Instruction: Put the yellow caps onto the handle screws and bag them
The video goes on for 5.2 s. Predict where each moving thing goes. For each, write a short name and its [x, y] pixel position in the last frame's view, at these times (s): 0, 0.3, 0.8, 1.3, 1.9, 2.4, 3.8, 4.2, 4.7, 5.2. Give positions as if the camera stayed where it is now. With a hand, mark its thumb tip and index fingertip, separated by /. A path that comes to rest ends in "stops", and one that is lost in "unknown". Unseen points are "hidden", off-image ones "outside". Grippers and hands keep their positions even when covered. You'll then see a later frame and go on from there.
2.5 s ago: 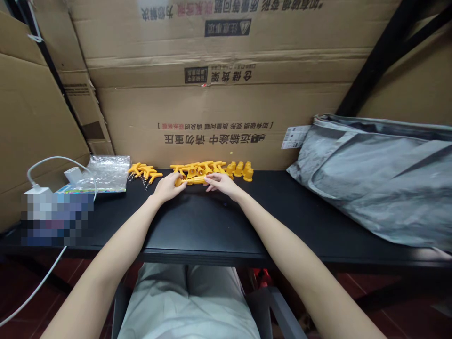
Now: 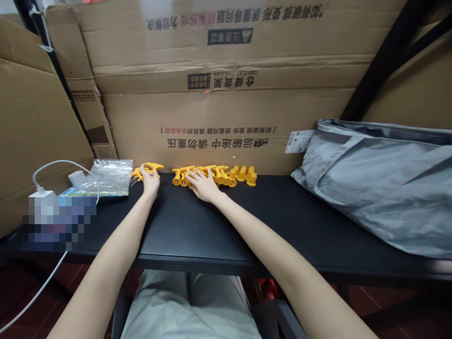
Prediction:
yellow T-handle screw: [150, 169] [155, 170] [158, 171] [162, 174] [168, 177] [173, 181] [184, 185] stops
yellow cap: [251, 179] [251, 179] [252, 178] [257, 175] [211, 175] [203, 184] stops
left hand: [155, 171]/[145, 162] [160, 171]/[152, 164] [162, 173]/[157, 166] [166, 169]/[166, 175] [166, 168]/[164, 168] [168, 170]/[166, 168] [184, 188]/[186, 183] stops
right hand: [193, 185]/[184, 177] [222, 169]/[217, 159] [251, 184]/[248, 182] [249, 180]/[249, 175] [212, 182]/[209, 170] [205, 189]/[199, 182] [205, 181]/[202, 180] [205, 182]/[209, 184] stops

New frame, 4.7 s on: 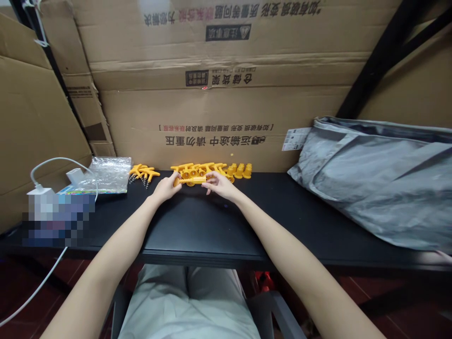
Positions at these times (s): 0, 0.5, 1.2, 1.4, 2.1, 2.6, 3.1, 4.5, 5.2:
yellow T-handle screw: [182, 181] [183, 180] [183, 183] [183, 181] [182, 180] [190, 157] [174, 166] hidden hidden
yellow cap: [199, 180] [201, 180] [200, 182] [200, 180] [200, 180] [201, 163] [187, 169] hidden hidden
yellow cap: hidden hidden hidden hidden hidden hidden hidden [248, 173] [240, 168]
left hand: [181, 185]/[182, 180] [182, 185]/[183, 180] [185, 186]/[184, 181] [185, 186]/[182, 181] [188, 185]/[183, 172] [160, 182]/[154, 175] [159, 183]/[157, 182] [162, 177]/[160, 180] [166, 181]/[163, 183]
right hand: [201, 182]/[205, 179] [202, 181]/[204, 180] [202, 176]/[205, 187] [201, 184]/[201, 177] [203, 181]/[206, 176] [196, 167]/[198, 158] [181, 174]/[173, 169] [245, 179]/[242, 177] unknown

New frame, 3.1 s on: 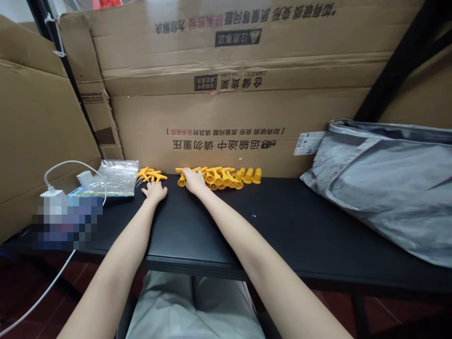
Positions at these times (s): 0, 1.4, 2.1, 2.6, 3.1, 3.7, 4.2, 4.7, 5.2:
yellow T-handle screw: hidden [165, 183] [169, 181] [170, 181] [177, 180] [184, 183] [188, 185] stops
yellow cap: hidden [257, 179] [249, 173] [243, 169] [224, 170] [209, 183] stops
left hand: [165, 187]/[163, 185] [169, 181]/[166, 184] [172, 186]/[169, 187] [171, 183]/[169, 185] [176, 183]/[176, 177] [183, 186]/[183, 179] [189, 188]/[190, 182] stops
right hand: [188, 179]/[180, 173] [254, 185]/[251, 183] unknown

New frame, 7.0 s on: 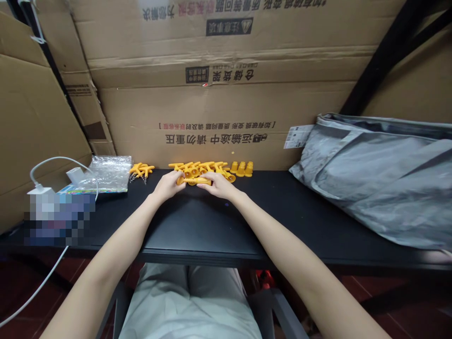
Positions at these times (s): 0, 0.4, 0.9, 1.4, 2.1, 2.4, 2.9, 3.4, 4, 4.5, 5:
yellow T-handle screw: [184, 180] [185, 181] [185, 181] [185, 182] [186, 180] [186, 181] [185, 182] [186, 183] [183, 182] [183, 181] [204, 149]
yellow cap: [202, 181] [203, 182] [197, 181] [198, 183] [196, 180] [198, 181] [196, 182] [198, 184] [200, 181] [199, 180] [217, 157]
left hand: [183, 183]/[185, 179] [184, 184]/[186, 180] [184, 184]/[185, 181] [184, 184]/[186, 180] [186, 184]/[185, 179] [186, 184]/[186, 179] [186, 186]/[186, 180] [187, 185]/[187, 180] [183, 184]/[182, 180] [184, 184]/[183, 176] [157, 178]/[150, 169]
right hand: [197, 185]/[197, 182] [198, 187]/[200, 185] [201, 181]/[201, 181] [201, 189]/[202, 191] [200, 181]/[199, 179] [201, 184]/[200, 183] [201, 182]/[201, 181] [201, 188]/[201, 188] [204, 188]/[201, 178] [201, 186]/[202, 176] [211, 157]/[217, 153]

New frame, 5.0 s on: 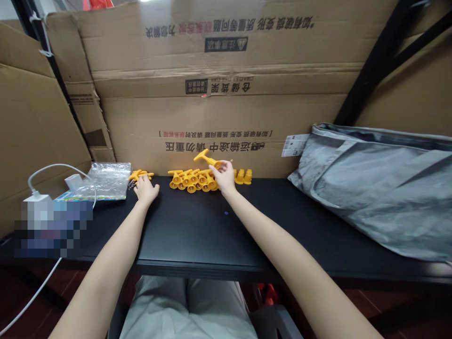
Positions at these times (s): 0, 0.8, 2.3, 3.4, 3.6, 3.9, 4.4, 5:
yellow T-handle screw: [203, 156] [184, 164] hidden hidden hidden hidden hidden hidden
yellow cap: [216, 165] [189, 171] hidden hidden hidden hidden hidden hidden
yellow T-handle screw: hidden hidden [143, 181] [161, 198] [162, 198] [161, 196] [164, 179] [162, 179]
left hand: [157, 185]/[149, 176] [154, 189]/[149, 185] [150, 184]/[148, 182] [163, 190]/[157, 190] [164, 195]/[158, 192] [162, 194]/[157, 192] [166, 180]/[164, 180] [166, 177]/[165, 179]
right hand: [210, 165]/[216, 161] [184, 171]/[189, 168] [219, 183]/[216, 177] [222, 181]/[218, 176] [224, 180]/[220, 175] [236, 176]/[231, 173] [245, 187]/[242, 184] [237, 186]/[234, 183]

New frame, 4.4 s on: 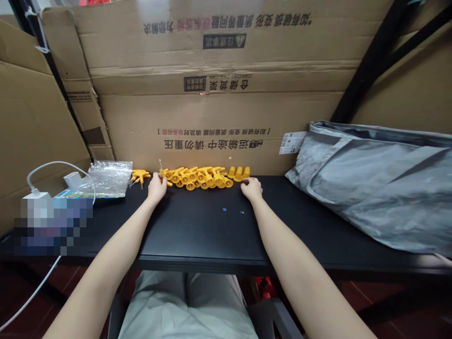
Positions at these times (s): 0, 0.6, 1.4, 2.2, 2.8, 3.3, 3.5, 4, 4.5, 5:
yellow T-handle screw: [162, 176] [161, 177] [152, 171] [181, 184] stops
yellow cap: [245, 179] [241, 177] [243, 165] [207, 182] [199, 184] stops
left hand: [165, 178]/[163, 177] [165, 175]/[164, 176] [156, 171]/[157, 173] [177, 187]/[179, 187] [180, 184]/[183, 182] stops
right hand: [243, 184]/[241, 181] [236, 183]/[233, 181] [240, 169]/[241, 165] [212, 186]/[208, 181] [203, 188]/[197, 183] [199, 189]/[194, 183] [199, 189]/[194, 183] [201, 189]/[198, 178] [202, 175]/[204, 191] [200, 184]/[204, 184]

